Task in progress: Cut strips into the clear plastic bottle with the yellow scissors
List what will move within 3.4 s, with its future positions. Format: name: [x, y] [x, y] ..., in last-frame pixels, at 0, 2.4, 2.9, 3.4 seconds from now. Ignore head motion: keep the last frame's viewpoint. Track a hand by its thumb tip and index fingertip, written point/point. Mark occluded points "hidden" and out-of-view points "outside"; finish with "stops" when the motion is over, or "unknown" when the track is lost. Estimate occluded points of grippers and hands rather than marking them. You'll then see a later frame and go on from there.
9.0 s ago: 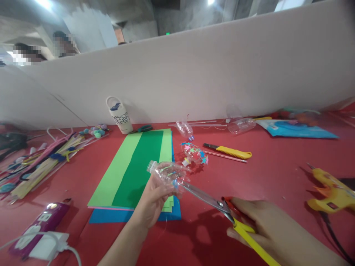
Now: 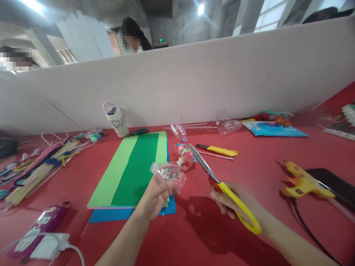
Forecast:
clear plastic bottle top: [169, 175] [159, 176] [156, 177] [161, 179]
left hand: [173, 179]/[171, 167] [151, 161]/[160, 169] [149, 164]/[157, 168] [155, 167]/[161, 170]

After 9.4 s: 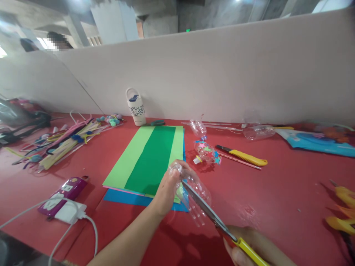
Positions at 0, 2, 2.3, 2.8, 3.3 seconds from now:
clear plastic bottle top: [190, 191] [172, 164] [179, 168] stops
yellow and red scissors: [223, 228] hidden [230, 222] [228, 218] [227, 220]
left hand: [176, 166]/[191, 173] [165, 153]/[172, 155] [172, 157]/[179, 158] [180, 170]/[182, 161] [178, 168]/[181, 161]

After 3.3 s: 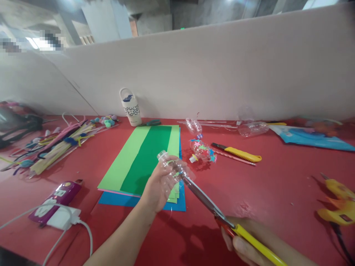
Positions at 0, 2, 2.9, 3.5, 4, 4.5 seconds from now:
left hand: [172, 167]/[175, 161] [177, 175]/[176, 161] [177, 174]/[176, 161] [177, 175]/[175, 160] [170, 171]/[172, 155] [165, 157]/[173, 157]

